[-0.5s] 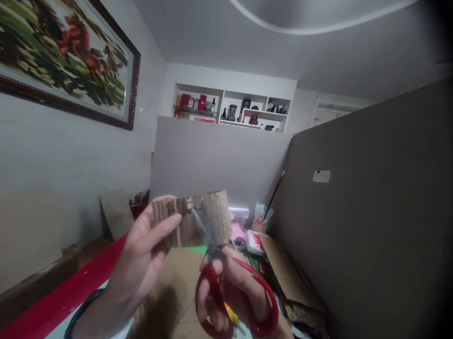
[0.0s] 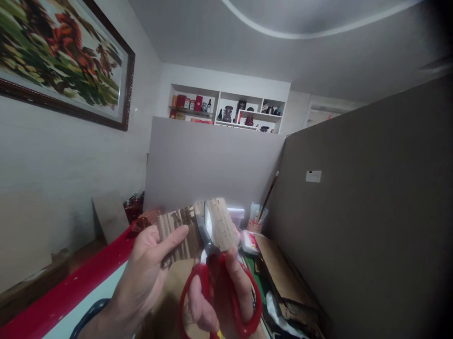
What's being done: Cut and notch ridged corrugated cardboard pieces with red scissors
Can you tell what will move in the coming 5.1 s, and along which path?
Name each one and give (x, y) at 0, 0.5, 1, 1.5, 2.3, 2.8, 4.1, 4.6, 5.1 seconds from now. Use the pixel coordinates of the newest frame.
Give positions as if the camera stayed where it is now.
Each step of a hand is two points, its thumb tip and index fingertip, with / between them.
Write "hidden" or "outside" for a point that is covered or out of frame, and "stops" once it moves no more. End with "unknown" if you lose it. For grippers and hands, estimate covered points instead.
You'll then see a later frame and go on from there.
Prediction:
red-handled scissors: (213, 250) (219, 246) (243, 244) (230, 236) (245, 237) (236, 236) (256, 243) (233, 251) (208, 252)
ridged corrugated cardboard strip: (195, 232) (188, 225) (203, 244) (202, 249) (204, 254) (203, 253) (202, 250) (184, 233) (182, 230)
left hand: (193, 222)/(194, 217) (188, 221)/(187, 211) (211, 242)/(202, 243) (221, 254)/(209, 254) (209, 246)/(201, 234) (213, 247)/(208, 237) (204, 242)/(199, 228) (180, 223)/(172, 215) (183, 218)/(180, 211)

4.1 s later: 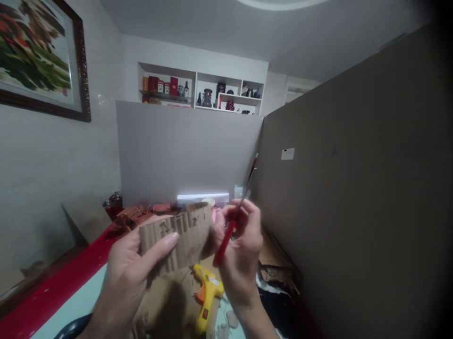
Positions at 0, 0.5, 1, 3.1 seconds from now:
red-handled scissors: (233, 222) (206, 234) (183, 239) (183, 242)
ridged corrugated cardboard strip: (180, 238) (159, 225) (155, 222) (151, 216)
left hand: (181, 230)/(176, 217) (153, 215)/(144, 208) (154, 209)/(152, 203) (146, 205)/(144, 188)
right hand: (216, 218)/(229, 204) (204, 246)/(184, 264) (196, 233)/(182, 293) (195, 234)/(189, 285)

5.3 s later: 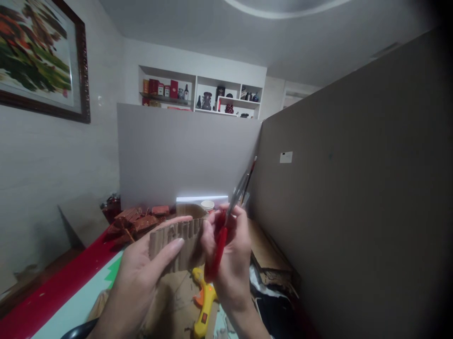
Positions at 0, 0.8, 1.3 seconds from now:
red-handled scissors: (226, 224) (238, 211) (247, 208)
ridged corrugated cardboard strip: (180, 242) (167, 229) (187, 219)
left hand: (186, 231)/(184, 216) (160, 220)/(148, 210) (177, 226)/(172, 225)
right hand: (208, 220)/(217, 208) (222, 205)/(227, 209) (220, 209)/(233, 199)

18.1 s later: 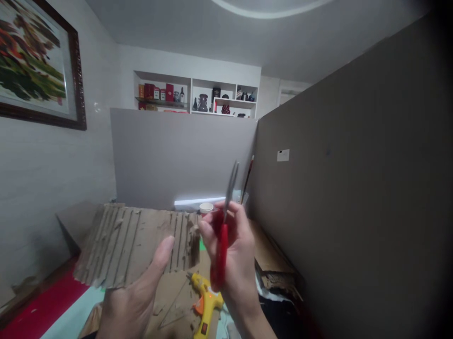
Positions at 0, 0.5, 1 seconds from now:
ridged corrugated cardboard strip: (140, 245) (132, 250) (148, 238)

